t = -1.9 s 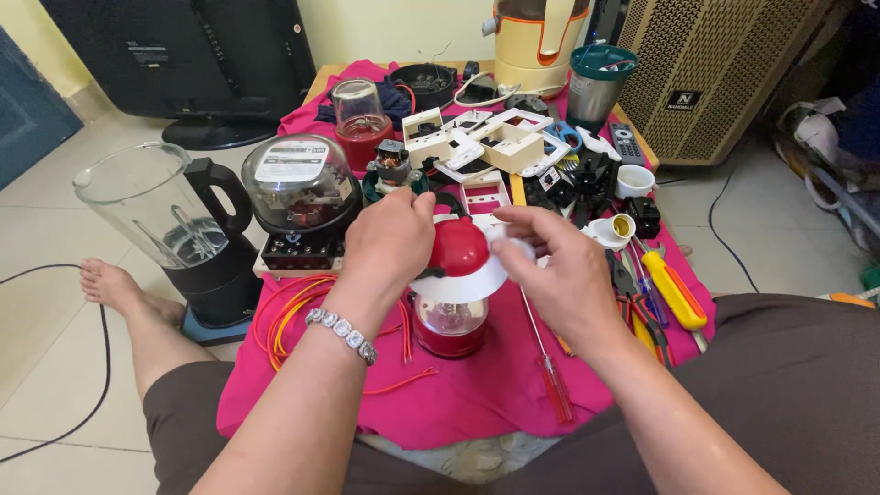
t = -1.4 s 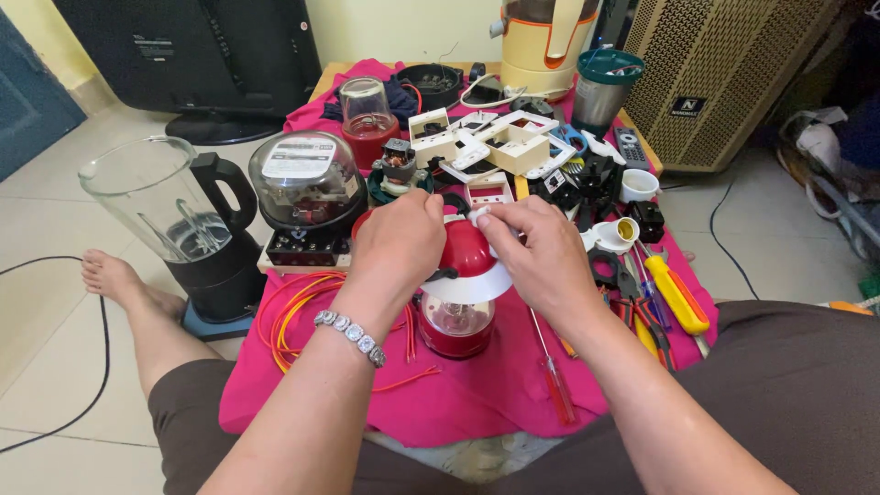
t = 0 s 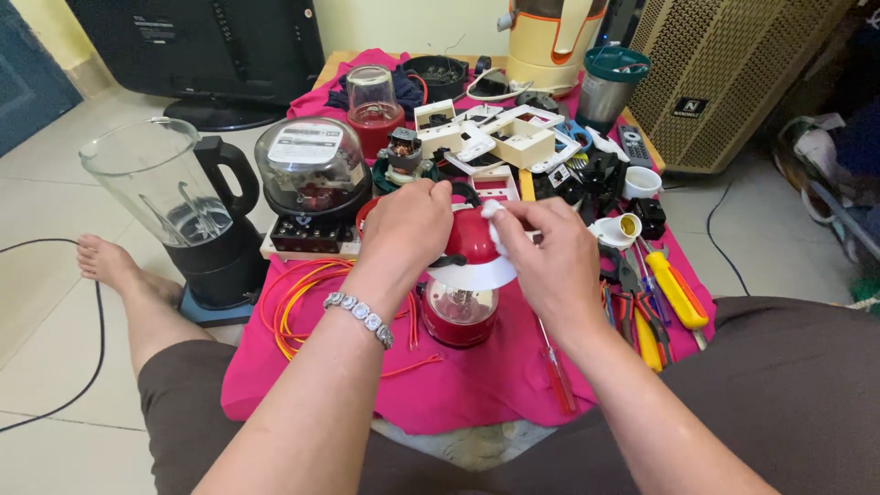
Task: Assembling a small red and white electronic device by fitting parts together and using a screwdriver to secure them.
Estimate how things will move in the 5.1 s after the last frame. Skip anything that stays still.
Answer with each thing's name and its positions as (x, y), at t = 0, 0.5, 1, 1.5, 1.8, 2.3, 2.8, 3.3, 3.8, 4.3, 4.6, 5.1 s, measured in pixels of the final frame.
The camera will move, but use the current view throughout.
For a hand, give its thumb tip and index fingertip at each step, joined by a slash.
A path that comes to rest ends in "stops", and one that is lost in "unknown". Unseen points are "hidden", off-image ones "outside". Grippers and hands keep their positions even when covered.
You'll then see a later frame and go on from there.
small white wipe: (494, 220) (470, 252) (473, 205) (505, 228) (500, 212) (496, 209) (511, 232) (462, 211) (463, 206) (456, 201) (461, 220) (460, 213)
left hand: (440, 182)/(441, 202) (440, 171)/(438, 205) (445, 161)/(438, 208) (454, 166)/(439, 203) (455, 166)/(440, 201) (455, 168)/(440, 203) (457, 166)/(440, 200) (452, 162)/(441, 205) (443, 164)/(446, 215) (437, 203)/(433, 185) (422, 197)/(445, 180) (447, 208)/(440, 181)
right hand: (498, 218)/(498, 210) (473, 251)/(471, 233) (480, 205)/(476, 206) (509, 238)/(509, 234) (509, 218)/(503, 212) (510, 221)/(498, 207) (516, 248)/(511, 228) (462, 234)/(453, 221) (451, 206)/(463, 206) (438, 200)/(456, 206) (446, 224)/(452, 224) (441, 212)/(457, 225)

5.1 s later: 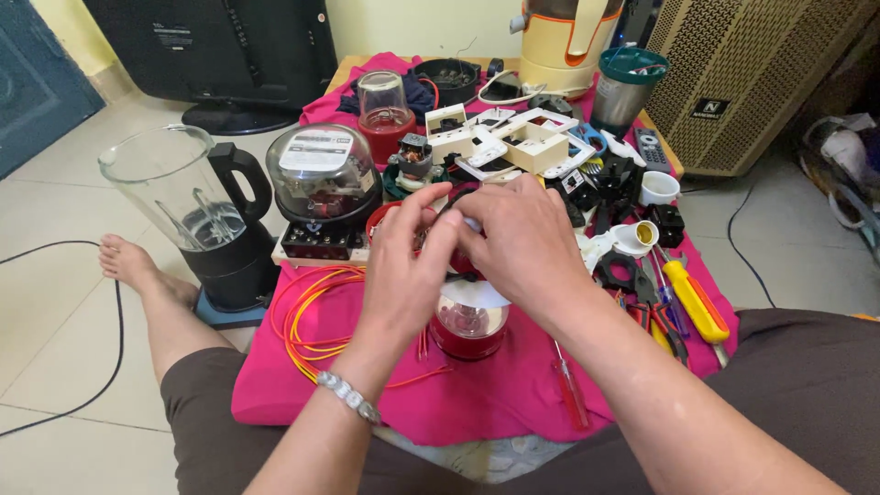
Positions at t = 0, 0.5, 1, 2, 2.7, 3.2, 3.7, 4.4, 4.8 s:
small white wipe: (470, 224) (461, 230) (452, 234) (477, 244) (523, 246) (496, 208) (517, 220) (501, 214) (530, 234)
left hand: (456, 222)/(449, 192) (439, 228)/(423, 185) (435, 234)/(408, 190) (448, 231)/(449, 196) (460, 240)/(477, 214) (462, 242)/(471, 222) (471, 240)/(470, 220) (498, 264)/(472, 223) (505, 280)/(469, 227)
right hand: (451, 223)/(467, 236) (450, 234)/(457, 231) (436, 240)/(452, 204) (493, 256)/(480, 236) (527, 260)/(532, 254) (510, 216)/(499, 209) (533, 236)/(521, 229) (517, 222)/(505, 208) (538, 240)/(531, 235)

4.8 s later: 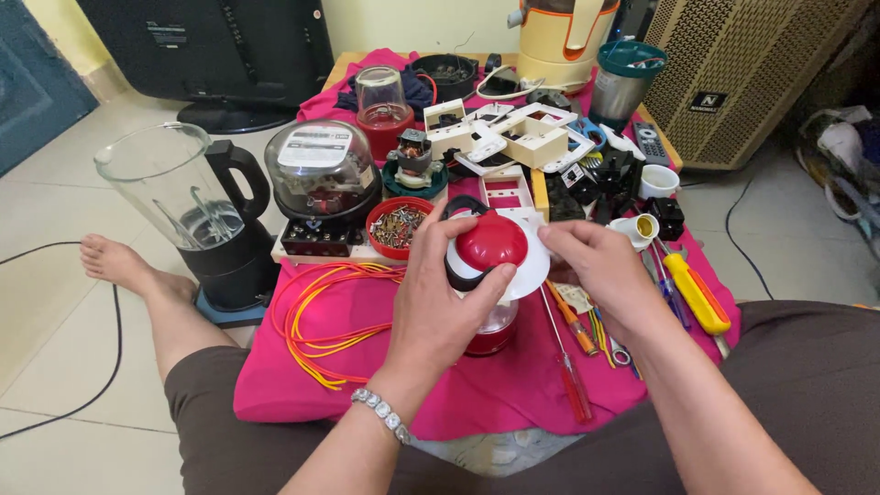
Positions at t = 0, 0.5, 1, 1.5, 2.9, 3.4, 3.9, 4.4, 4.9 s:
red and white lantern: (488, 281) (488, 273) (487, 273) (476, 275) (471, 276) (469, 269) (487, 273) stops
small white wipe: (535, 227) (494, 202) (558, 235) (529, 233) (511, 225) (502, 219) (518, 228) (487, 217) (504, 215)
left hand: (513, 272)/(476, 219) (529, 297)/(509, 245) (543, 248)/(516, 180) (511, 191)/(477, 186) (509, 188)/(504, 164) (450, 168)/(477, 155) (475, 174)/(475, 165) (467, 174)/(471, 165) (468, 180)/(471, 168)
right hand: (543, 232)/(536, 228) (506, 209)/(496, 205) (546, 236)/(525, 214) (529, 243)/(525, 224) (515, 239)/(514, 223) (524, 228)/(513, 214) (533, 241)/(522, 230) (502, 220)/(489, 206) (520, 216)/(506, 211)

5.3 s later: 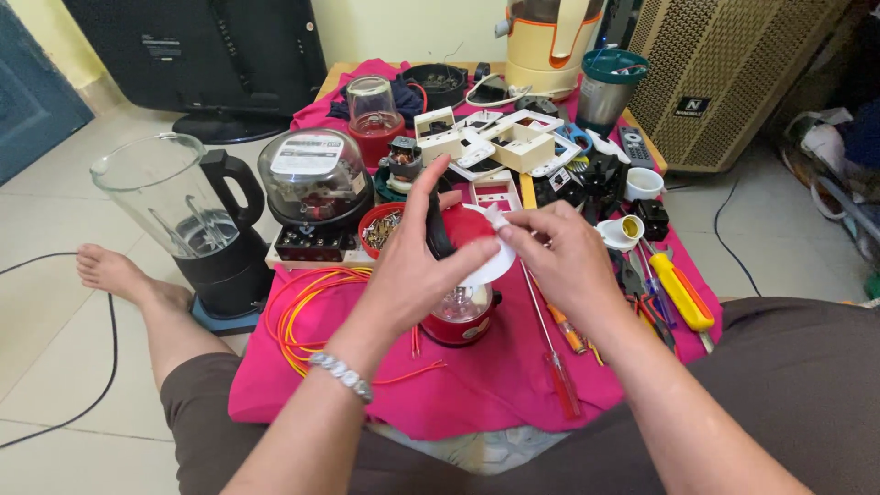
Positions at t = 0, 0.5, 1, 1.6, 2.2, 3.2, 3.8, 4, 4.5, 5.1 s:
small white wipe: (498, 220) (490, 208) (524, 222) hidden hidden (490, 211) (467, 215) (462, 219) (488, 220) (474, 206)
left hand: (500, 248)/(445, 155) (493, 261)/(462, 159) (509, 262)/(500, 148) (496, 236)/(472, 155) (481, 212)/(430, 148) (454, 177)/(442, 219) (451, 175)/(445, 216) (446, 177)/(441, 216) (432, 182)/(440, 212) (436, 191)/(439, 215)
right hand: (507, 233)/(507, 220) (501, 221)/(498, 210) (529, 226)/(519, 210) (530, 241)/(524, 223) (523, 227)/(517, 214) (500, 215)/(495, 201) (470, 239)/(462, 225) (466, 220)/(461, 210) (497, 234)/(494, 222) (486, 199)/(473, 186)

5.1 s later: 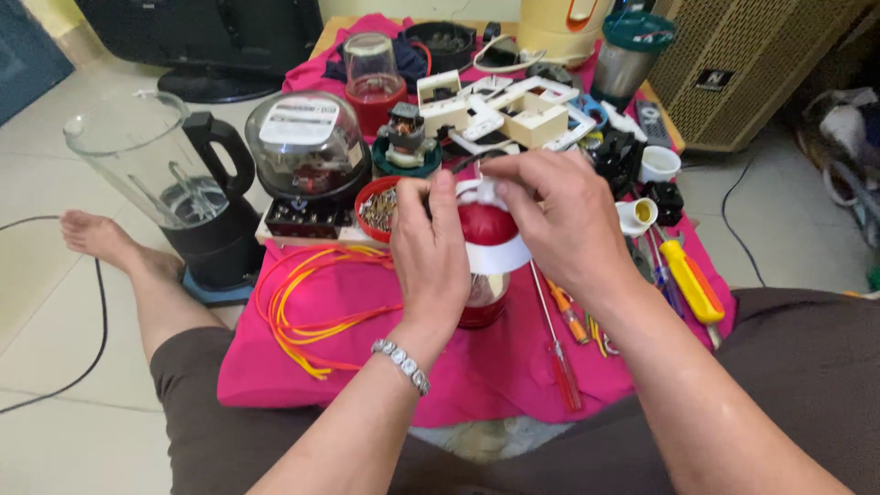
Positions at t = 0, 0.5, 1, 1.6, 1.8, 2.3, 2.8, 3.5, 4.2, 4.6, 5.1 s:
red and white lantern: (483, 257) (482, 247) (475, 247) (476, 255) (476, 255) (481, 251) (488, 250) (492, 252) (498, 232) (496, 236) (494, 241)
small white wipe: (485, 191) (468, 180) hidden hidden hidden (493, 204) (530, 210) (537, 222) (524, 198) (504, 169) (537, 206)
left hand: (444, 174)/(446, 200) (445, 168)/(446, 195) (445, 169)/(444, 192) (446, 174)/(443, 196) (434, 172)/(428, 163) (451, 175)/(453, 159) (485, 188)/(489, 180) (474, 173)/(479, 132) (455, 169)/(462, 144) (452, 172)/(463, 150) (453, 171)/(473, 152)
right hand: (499, 184)/(486, 169) (483, 173)/(484, 171) (460, 180)/(471, 197) (455, 198)/(482, 212) (461, 212)/(465, 219) (505, 223)/(500, 210) (534, 226)/(533, 208) (528, 246)/(533, 229) (532, 208)/(531, 198) (513, 171)/(507, 167) (541, 224)/(542, 206)

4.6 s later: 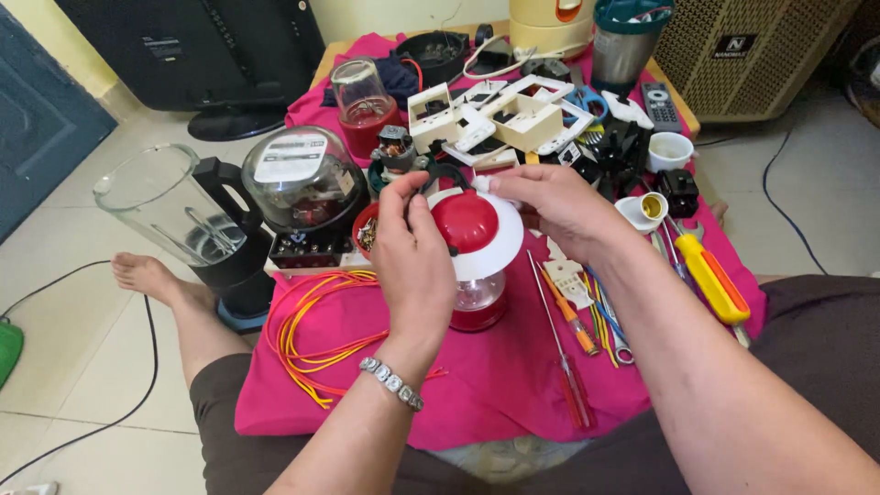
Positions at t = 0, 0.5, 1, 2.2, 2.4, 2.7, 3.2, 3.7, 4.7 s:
red and white lantern: (470, 258) (469, 264) (459, 271) (454, 273) (453, 270) (458, 271) (444, 263) (449, 265) (462, 256)
small white wipe: (483, 184) (517, 221) (478, 190) (504, 217) (474, 195) (479, 198) hidden hidden (526, 209)
left hand: (417, 200)/(428, 176) (418, 199)/(438, 177) (420, 201)/(442, 179) (403, 212)/(433, 187) (467, 255)/(430, 202) (474, 275)/(444, 192) (489, 260)/(492, 151) (485, 280)/(491, 137) (461, 211)/(439, 140)
right hand: (491, 186)/(487, 182) (521, 239)/(524, 220) (490, 199)/(481, 188) (506, 226)/(506, 202) (484, 205)/(474, 185) (496, 204)/(475, 192) (521, 242)/(511, 228) (512, 229)/(505, 216) (527, 220)/(510, 197)

